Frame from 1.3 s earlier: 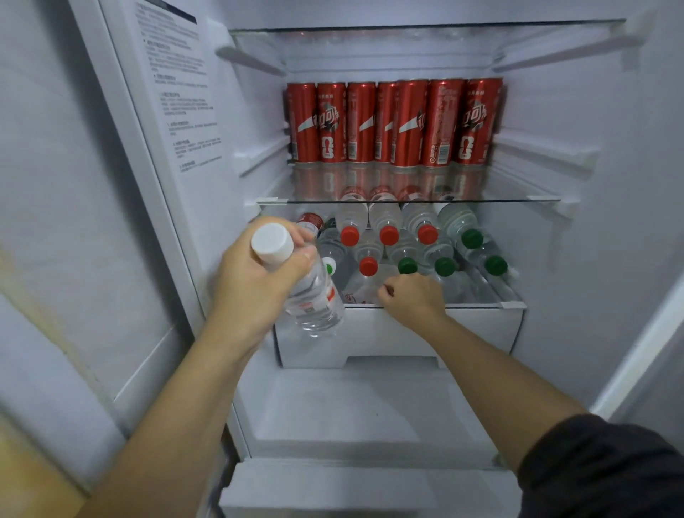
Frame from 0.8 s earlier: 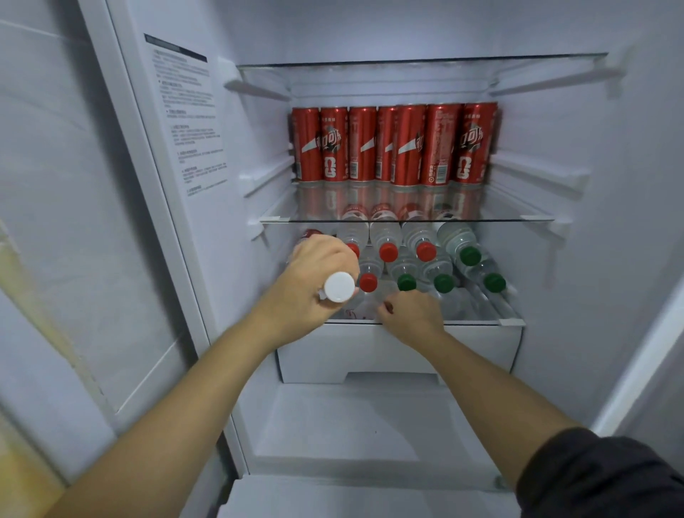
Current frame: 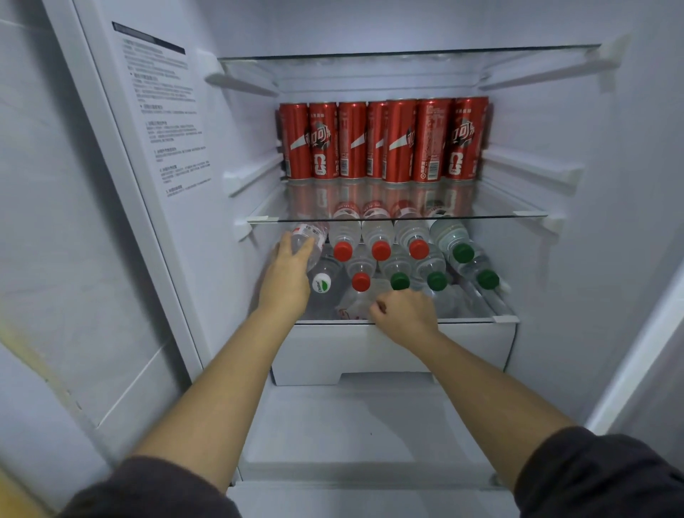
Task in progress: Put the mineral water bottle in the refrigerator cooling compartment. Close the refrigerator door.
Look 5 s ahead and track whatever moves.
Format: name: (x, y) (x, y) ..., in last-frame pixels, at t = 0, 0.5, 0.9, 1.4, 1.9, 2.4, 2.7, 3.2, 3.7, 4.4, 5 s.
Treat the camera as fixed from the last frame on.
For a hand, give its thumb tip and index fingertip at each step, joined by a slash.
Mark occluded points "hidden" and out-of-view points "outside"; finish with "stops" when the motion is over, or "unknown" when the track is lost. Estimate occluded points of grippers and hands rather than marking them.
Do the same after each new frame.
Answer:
clear mineral water bottle with white cap and red-white label: (306, 245) (311, 234) (313, 231) (308, 237) stops
left hand: (290, 277)/(308, 232) (296, 267)/(315, 223) (319, 257)/(312, 221) (335, 267)/(301, 236) (332, 275)/(296, 240) (361, 264)/(349, 245) (386, 250)/(383, 261) (413, 249)/(405, 262) (433, 253)/(422, 262) (385, 310)/(374, 287) (412, 500)/(363, 431)
right hand: (376, 300)/(387, 318) (376, 300)/(386, 317) (376, 301)/(386, 317) (358, 275)/(376, 292) (362, 276)/(379, 287) (409, 271)/(415, 292) (419, 273)/(421, 292) (465, 257)/(461, 277) (466, 255)/(459, 273) (442, 305)/(456, 291) (477, 478)/(487, 403)

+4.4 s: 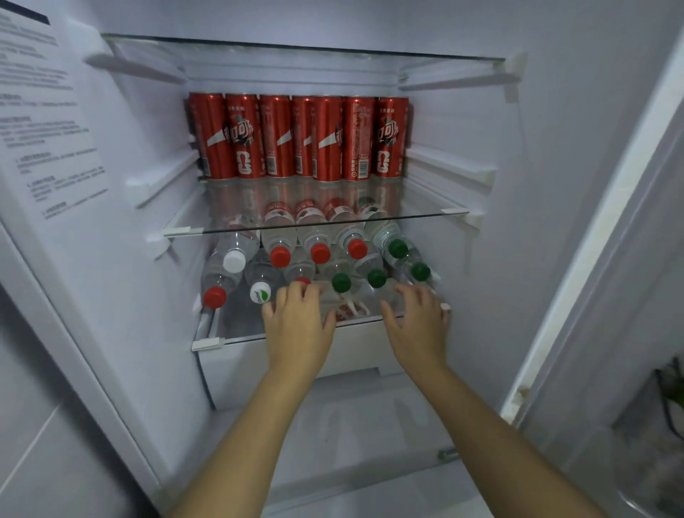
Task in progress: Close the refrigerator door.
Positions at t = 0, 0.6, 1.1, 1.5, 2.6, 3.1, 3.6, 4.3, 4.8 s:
white refrigerator door: (620, 320) (620, 320) (620, 320) (620, 320) hidden hidden hidden (334, 158) (354, 153)
left hand: (330, 313)/(316, 291) (378, 505)/(323, 448) outside outside unknown
right hand: (384, 302)/(395, 287) (435, 469)/(437, 395) outside unknown

